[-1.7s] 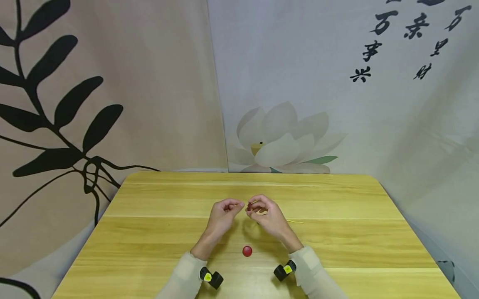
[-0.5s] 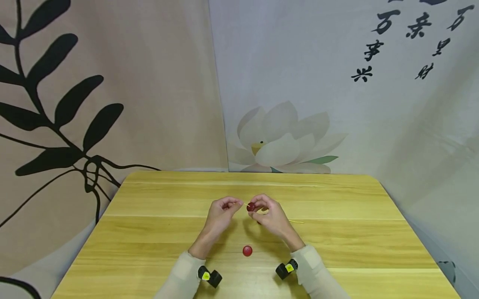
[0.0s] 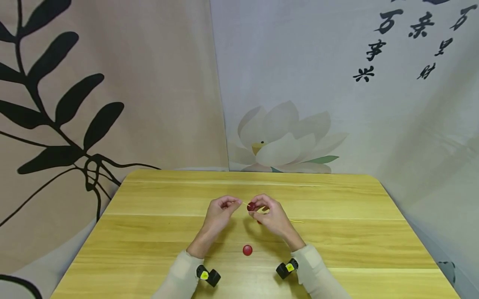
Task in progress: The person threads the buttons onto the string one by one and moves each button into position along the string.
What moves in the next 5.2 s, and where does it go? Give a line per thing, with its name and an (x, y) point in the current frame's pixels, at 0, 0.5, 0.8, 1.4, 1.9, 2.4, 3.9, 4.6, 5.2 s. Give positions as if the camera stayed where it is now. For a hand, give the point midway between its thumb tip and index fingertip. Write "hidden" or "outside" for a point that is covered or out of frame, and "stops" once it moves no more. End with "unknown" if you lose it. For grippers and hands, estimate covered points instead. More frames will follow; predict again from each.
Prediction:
dark maroon button: (251, 206) (252, 206) (253, 206) (255, 206) (256, 207) (257, 208) (258, 215) (259, 216) hidden
thin yellow string: (263, 210) (262, 209) (263, 209) (265, 209) (265, 209) (265, 210) (252, 211) stops
right hand: (246, 208) (247, 208) (247, 208) (249, 208) (251, 209) (252, 210) (252, 216) (253, 216) (247, 210)

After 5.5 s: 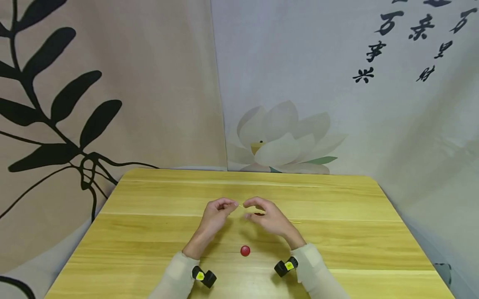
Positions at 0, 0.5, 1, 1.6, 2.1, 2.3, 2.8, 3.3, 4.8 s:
thin yellow string: (250, 212) (251, 212) (255, 214) (257, 212) (260, 214) (262, 218) (263, 221) stops
left hand: (233, 204) (234, 205) (235, 208) (237, 211) (241, 229) (243, 237) (243, 244) (244, 247) (241, 248)
right hand: (239, 210) (239, 210) (242, 213) (244, 211) (248, 209) (251, 208) (254, 212) (257, 213) (258, 212)

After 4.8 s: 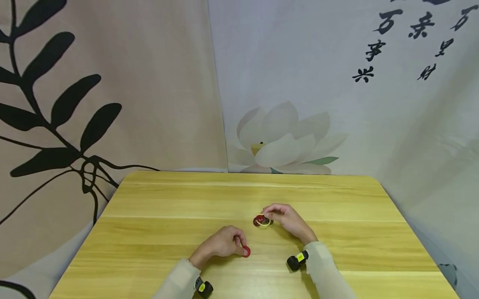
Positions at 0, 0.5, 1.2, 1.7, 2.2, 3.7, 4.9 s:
bright red button: (245, 251) (246, 247) (241, 227) (236, 215) (236, 210) (242, 211) (245, 212)
thin yellow string: (266, 224) (266, 225) (265, 221) (264, 219) (264, 218) stops
left hand: (242, 250) (242, 246) (235, 226) (229, 215) (229, 209) (236, 209) (238, 211)
right hand: (259, 214) (259, 215) (256, 211) (256, 208) (254, 208) (247, 214) (247, 215)

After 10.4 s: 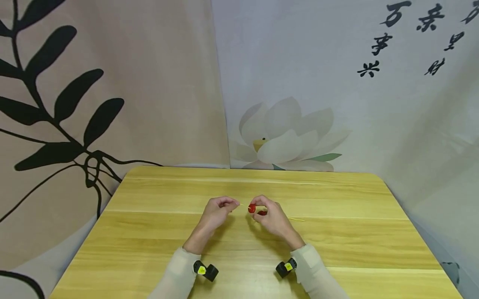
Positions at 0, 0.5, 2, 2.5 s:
thin yellow string: (259, 209) (249, 210) (249, 216) (249, 217)
left hand: (233, 203) (231, 201) (218, 209) (217, 211)

